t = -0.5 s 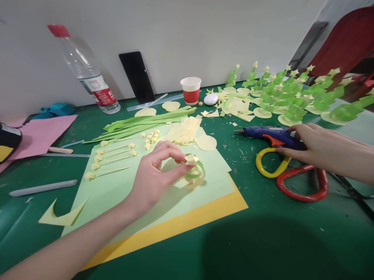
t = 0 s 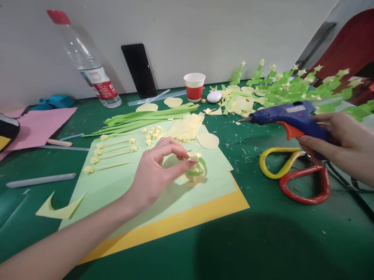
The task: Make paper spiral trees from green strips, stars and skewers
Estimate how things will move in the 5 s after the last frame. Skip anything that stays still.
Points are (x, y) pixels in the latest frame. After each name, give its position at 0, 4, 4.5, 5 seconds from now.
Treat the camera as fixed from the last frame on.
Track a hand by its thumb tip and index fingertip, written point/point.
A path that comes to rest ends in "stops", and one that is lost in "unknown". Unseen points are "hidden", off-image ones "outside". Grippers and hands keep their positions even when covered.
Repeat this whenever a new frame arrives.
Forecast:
blue hot glue gun: (288, 117) (273, 136) (273, 138) (275, 141)
left hand: (194, 159)/(190, 165) (191, 160)/(192, 160) (192, 162)/(193, 163) (194, 164)/(198, 169)
right hand: (296, 131)/(305, 131) (266, 151)/(286, 148) (272, 153)/(288, 150) (270, 149)/(280, 140)

